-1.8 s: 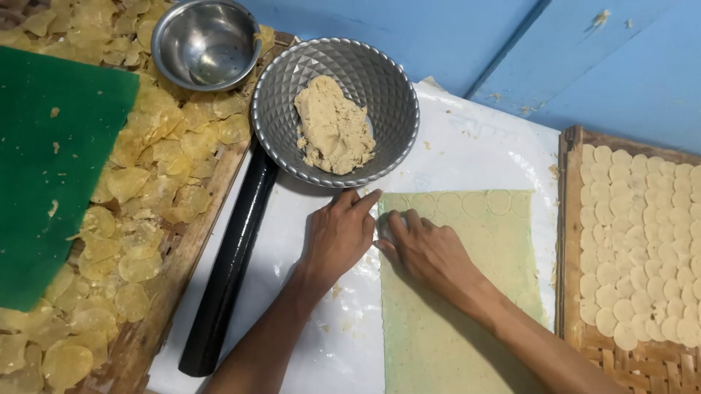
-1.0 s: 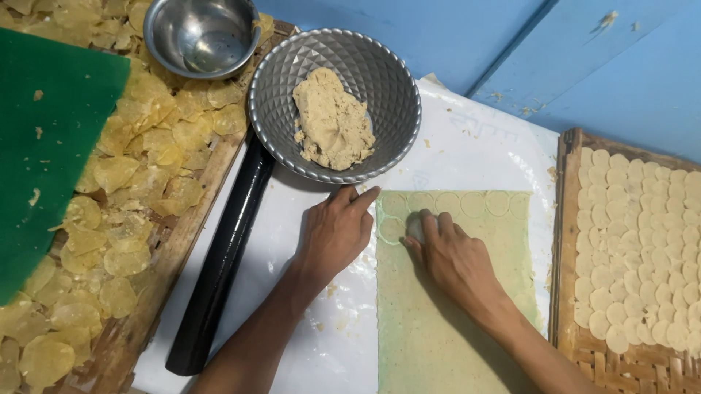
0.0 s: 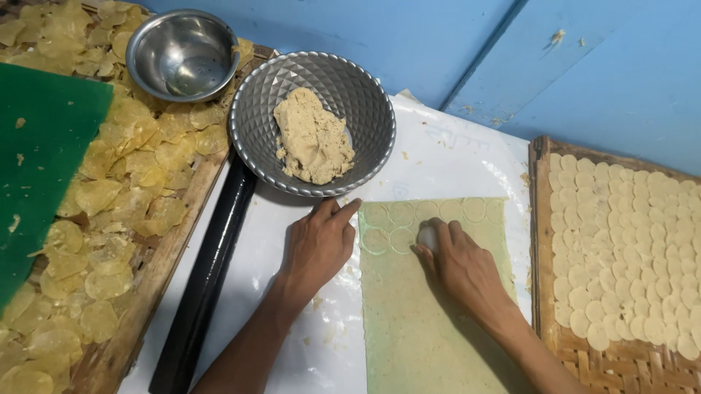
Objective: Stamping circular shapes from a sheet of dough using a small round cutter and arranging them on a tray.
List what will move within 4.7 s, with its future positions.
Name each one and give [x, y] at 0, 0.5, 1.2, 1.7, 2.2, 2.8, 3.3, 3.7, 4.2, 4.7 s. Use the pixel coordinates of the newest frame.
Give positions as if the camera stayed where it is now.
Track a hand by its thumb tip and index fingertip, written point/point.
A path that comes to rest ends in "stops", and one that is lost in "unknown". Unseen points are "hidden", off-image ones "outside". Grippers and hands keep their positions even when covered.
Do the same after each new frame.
small translucent white round cutter: [428, 236] [428, 233] [454, 235] [452, 231] [487, 239] [475, 233] [511, 231] [498, 235] [499, 234] [372, 268]
right hand: [420, 244]/[432, 225] [417, 241]/[429, 224] [446, 241]/[457, 226] [442, 235]/[452, 222] [482, 248]/[492, 225] [468, 238]/[478, 228] [504, 231]/[512, 222] [493, 239]/[504, 226] [491, 239]/[498, 226] [363, 280]/[376, 252]

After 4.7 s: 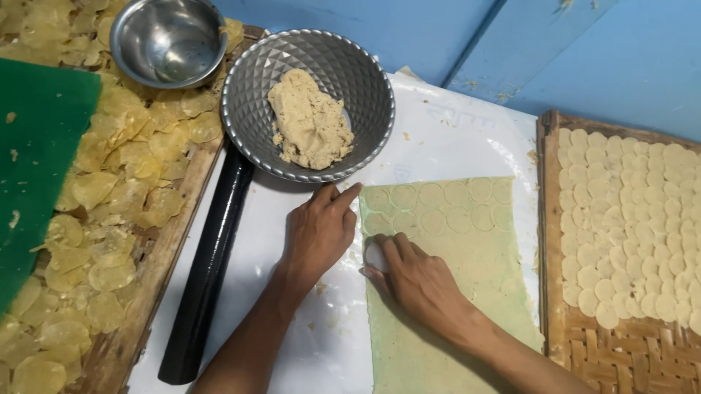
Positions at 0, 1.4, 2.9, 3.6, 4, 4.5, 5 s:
small translucent white round cutter: [377, 255] [404, 256] [428, 243] [460, 244] [457, 247] [457, 242] [491, 252]
right hand: [368, 267]/[381, 238] [395, 269]/[413, 238] [417, 254]/[435, 233] [453, 255]/[468, 232] [448, 256]/[461, 231] [450, 249]/[460, 234] [482, 262]/[496, 240]

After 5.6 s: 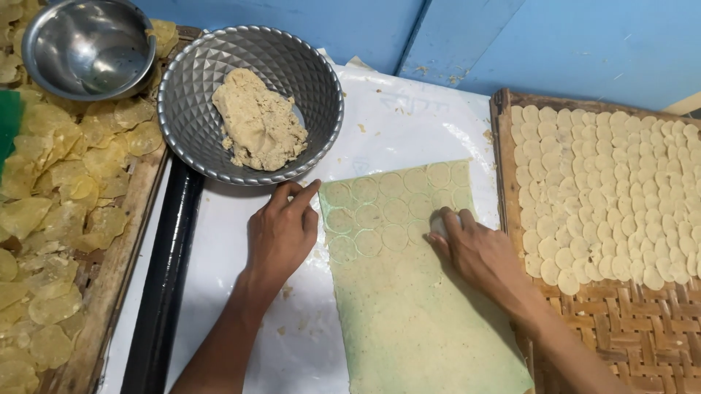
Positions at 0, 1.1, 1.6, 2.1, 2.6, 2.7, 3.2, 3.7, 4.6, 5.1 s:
small translucent white round cutter: [440, 227] [468, 221] [479, 213] [476, 188] [463, 173] [398, 211] [347, 231] [346, 230] [375, 226] [384, 224]
green plastic sheet with rolled dough: [415, 280] [415, 280] [415, 280] [414, 282] [418, 248] [417, 246] stops
left hand: [304, 209]/[319, 186] [303, 210]/[318, 185] [303, 212]/[316, 186] [317, 220]/[325, 207] [323, 192]/[324, 157] [323, 195]/[324, 157] [322, 195]/[327, 160] [325, 194]/[331, 167] [327, 196]/[331, 160] [329, 196]/[329, 158]
right hand: [433, 229]/[444, 218] [459, 222]/[474, 216] [470, 212]/[486, 210] [488, 178]/[474, 185] [456, 170]/[469, 155] [365, 224]/[384, 221] [335, 242]/[358, 218] [338, 240]/[349, 213] [369, 234]/[375, 212] [371, 234]/[380, 212]

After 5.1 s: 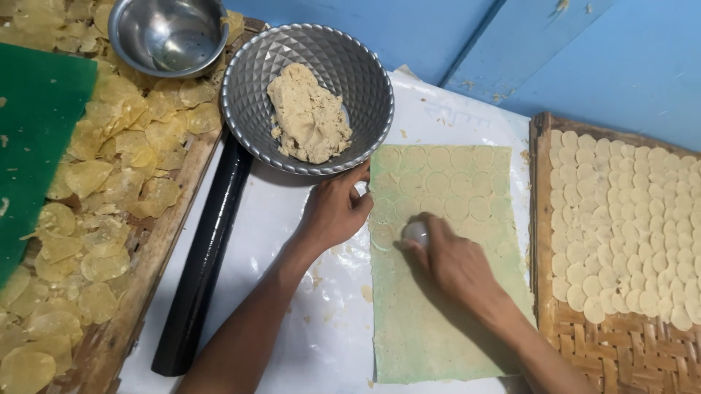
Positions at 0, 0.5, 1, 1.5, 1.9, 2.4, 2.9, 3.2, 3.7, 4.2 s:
small translucent white round cutter: [416, 234] [434, 232] [433, 229] [470, 234] [460, 232] [457, 232] [488, 238] [485, 234] [484, 231] [526, 245]
right hand: [403, 242]/[413, 222] [426, 239]/[437, 217] [421, 239]/[433, 219] [464, 241]/[477, 223] [453, 233]/[464, 223] [451, 238]/[461, 222] [484, 244]/[494, 226] [480, 237]/[491, 223] [478, 235]/[487, 226] [517, 248]/[532, 235]

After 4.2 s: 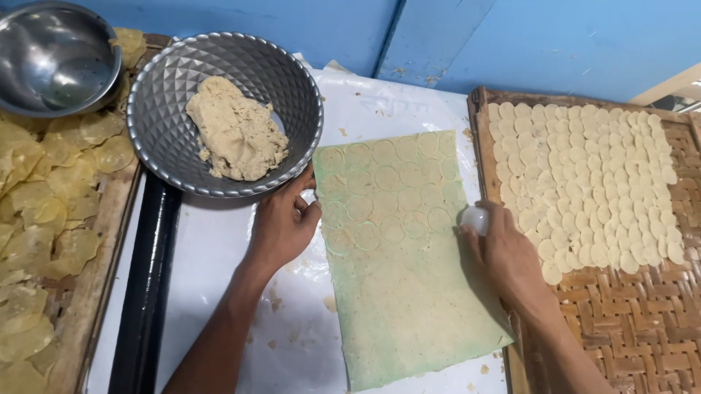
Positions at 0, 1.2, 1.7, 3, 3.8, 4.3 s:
small translucent white round cutter: [474, 220] [452, 319] [446, 372] [348, 261] [394, 253] [374, 256]
left hand: [317, 208]/[314, 167] [317, 209]/[315, 164] [326, 205]/[333, 170] [330, 210]/[335, 179] stops
right hand: [466, 225]/[479, 208] [448, 322]/[453, 314] [444, 380]/[447, 364] [337, 271]/[362, 251] [384, 268]/[402, 236] [364, 266]/[383, 245]

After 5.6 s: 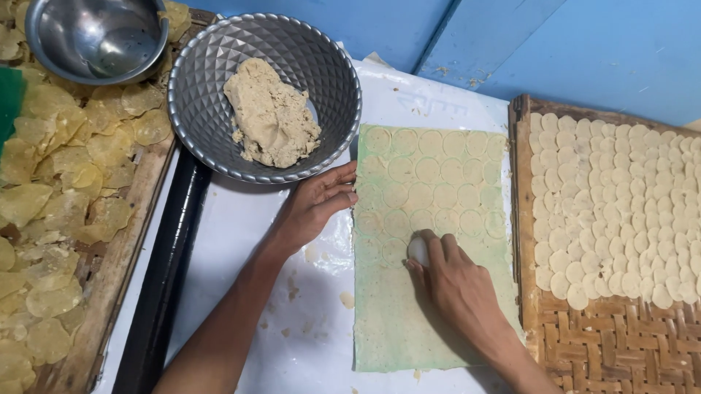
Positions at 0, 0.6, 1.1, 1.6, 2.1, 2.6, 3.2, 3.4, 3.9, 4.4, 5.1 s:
small translucent white round cutter: [419, 248] [420, 248] [453, 254] [445, 248] [459, 246] [472, 249] [473, 248] [506, 251] [509, 256] [503, 250] [457, 362]
right hand: [410, 258]/[422, 235] [406, 254]/[416, 240] [441, 264]/[456, 240] [436, 254]/[451, 243] [447, 253]/[458, 238] [463, 255]/[480, 234] [461, 251]/[474, 240] [500, 255]/[513, 242] [501, 259]/[526, 251] [494, 253]/[512, 244] [453, 369]/[466, 336]

